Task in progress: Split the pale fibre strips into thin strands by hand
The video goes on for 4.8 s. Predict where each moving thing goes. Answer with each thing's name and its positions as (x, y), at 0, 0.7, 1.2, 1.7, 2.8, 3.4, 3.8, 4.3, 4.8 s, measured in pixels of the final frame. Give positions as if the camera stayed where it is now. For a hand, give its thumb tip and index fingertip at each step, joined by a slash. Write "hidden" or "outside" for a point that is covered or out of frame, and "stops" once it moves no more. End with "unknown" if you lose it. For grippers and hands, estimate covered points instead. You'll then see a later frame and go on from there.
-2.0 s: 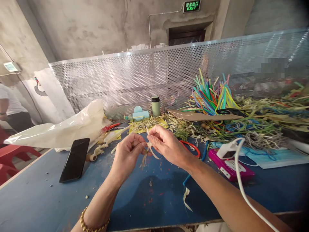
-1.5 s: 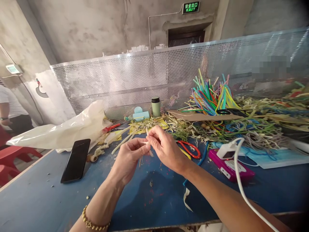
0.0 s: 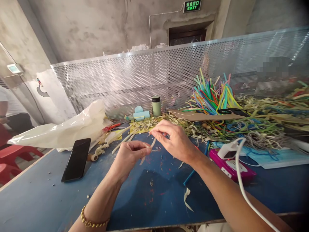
pale fibre strip: (151, 148) (151, 152) (150, 152) (147, 148) (143, 140) (140, 142) (141, 142) (143, 140) (145, 142)
left hand: (154, 149)/(151, 150) (153, 150)/(154, 152) (153, 148)/(153, 155) (149, 144)/(148, 150) (144, 137)/(147, 140) (142, 135)/(141, 145) (143, 136)/(142, 145) (144, 138)/(145, 140) (146, 141)/(148, 144)
right hand: (152, 132)/(150, 136) (145, 143)/(147, 145) (146, 141)/(147, 144) (148, 142)/(151, 145) (145, 142)/(147, 148) (143, 148)/(146, 155) (144, 147)/(148, 155) (143, 143)/(146, 152) (147, 136)/(150, 141)

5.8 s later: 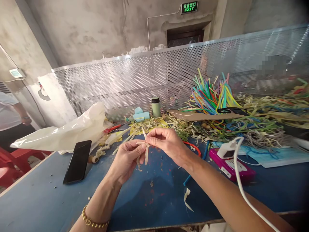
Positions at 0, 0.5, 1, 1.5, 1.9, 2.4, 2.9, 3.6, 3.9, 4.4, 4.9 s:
pale fibre strip: (147, 144) (147, 144) (144, 143) (145, 144) (144, 142) (144, 141) (143, 142) (142, 140) (144, 140) (147, 143) (148, 145)
left hand: (149, 144)/(148, 151) (148, 146)/(151, 147) (145, 142)/(146, 147) (146, 144)/(146, 148) (145, 143)/(144, 144) (144, 141)/(144, 142) (144, 142)/(144, 144) (143, 140)/(144, 142) (143, 140)/(145, 142) (147, 145)/(151, 145) (147, 146)/(145, 161)
right hand: (144, 138)/(147, 141) (145, 137)/(147, 142) (146, 142)/(150, 145) (147, 142)/(149, 146) (149, 137)/(149, 139) (145, 143)/(146, 150) (145, 145)/(148, 152) (154, 128)/(152, 133) (148, 138)/(147, 142) (147, 137)/(146, 140) (149, 136)/(151, 142)

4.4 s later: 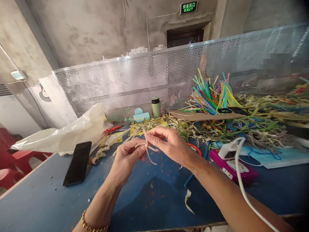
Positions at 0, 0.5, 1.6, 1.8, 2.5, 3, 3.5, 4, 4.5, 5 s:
pale fibre strip: (146, 144) (147, 147) (146, 156) (146, 155) (149, 157) (149, 147) (149, 150) (145, 145) (150, 143) (149, 146)
left hand: (146, 146)/(151, 146) (147, 148)/(145, 162) (147, 156)/(149, 165) (147, 150)/(152, 160) (151, 155)/(151, 161) (143, 144)/(152, 151) (150, 149)/(152, 156) (149, 148)/(148, 152) (144, 146)/(144, 146) (150, 148)/(149, 152)
right hand: (147, 138)/(146, 142) (148, 137)/(151, 143) (146, 151)/(143, 155) (148, 148)/(151, 154) (152, 147)/(155, 154) (152, 139)/(153, 144) (150, 139)/(151, 145) (147, 144)/(146, 147) (148, 142)/(152, 147) (146, 145)/(147, 148)

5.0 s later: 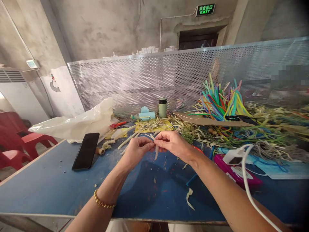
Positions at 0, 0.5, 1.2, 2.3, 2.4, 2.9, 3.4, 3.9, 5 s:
pale fibre strip: (156, 143) (156, 141) (156, 137) (158, 138) (157, 138) (159, 140) (160, 140) (158, 136) (156, 135)
left hand: (157, 144)/(156, 148) (162, 147)/(158, 146) (158, 138)/(157, 140) (160, 138)/(159, 141) (160, 138)/(159, 140) (161, 141)/(159, 142) (162, 142)/(162, 142) (161, 138)/(160, 138) (157, 134)/(157, 135)
right hand: (154, 142)/(154, 145) (156, 140)/(155, 143) (159, 139)/(160, 143) (165, 133)/(164, 138) (162, 137)/(161, 138) (163, 138)/(164, 142) (164, 137)/(165, 142) (161, 139)/(163, 146) (163, 134)/(160, 146)

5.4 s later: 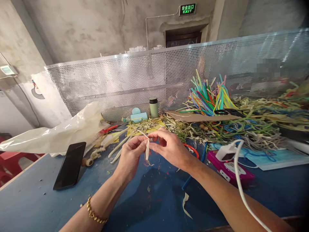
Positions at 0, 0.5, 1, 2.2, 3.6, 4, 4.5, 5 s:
pale fibre strip: (148, 140) (151, 144) (154, 144) (147, 142) (150, 140) stops
left hand: (150, 141)/(150, 142) (153, 144)/(154, 145) (156, 147)/(156, 148) (150, 142)/(149, 146) (150, 142)/(150, 142) (147, 140)/(147, 140) (149, 142)/(148, 141) (149, 142)/(150, 141)
right hand: (148, 143)/(148, 138) (159, 126)/(156, 137) (153, 139)/(154, 146) (149, 147)/(152, 151) (149, 137)/(153, 146) (148, 139)/(150, 144) (149, 142)/(151, 147) (148, 141)/(151, 146)

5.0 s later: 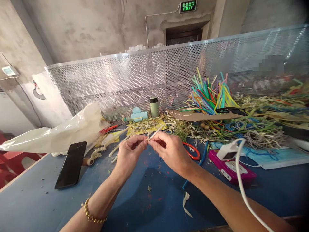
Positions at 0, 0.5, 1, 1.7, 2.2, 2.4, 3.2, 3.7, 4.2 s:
left hand: (149, 142)/(150, 141) (150, 141)/(151, 141) (149, 141)/(149, 143) (147, 140)/(148, 146) (148, 140)/(150, 143) (149, 141)/(150, 145) (150, 142)/(151, 141) (152, 143)/(152, 143) (152, 144)/(155, 145)
right hand: (148, 141)/(151, 146) (150, 137)/(152, 140) (150, 141)/(153, 148) (149, 145)/(153, 152) (148, 145)/(152, 152) (148, 146)/(152, 154) (147, 144)/(152, 152) (152, 140)/(155, 147) (151, 136)/(156, 148)

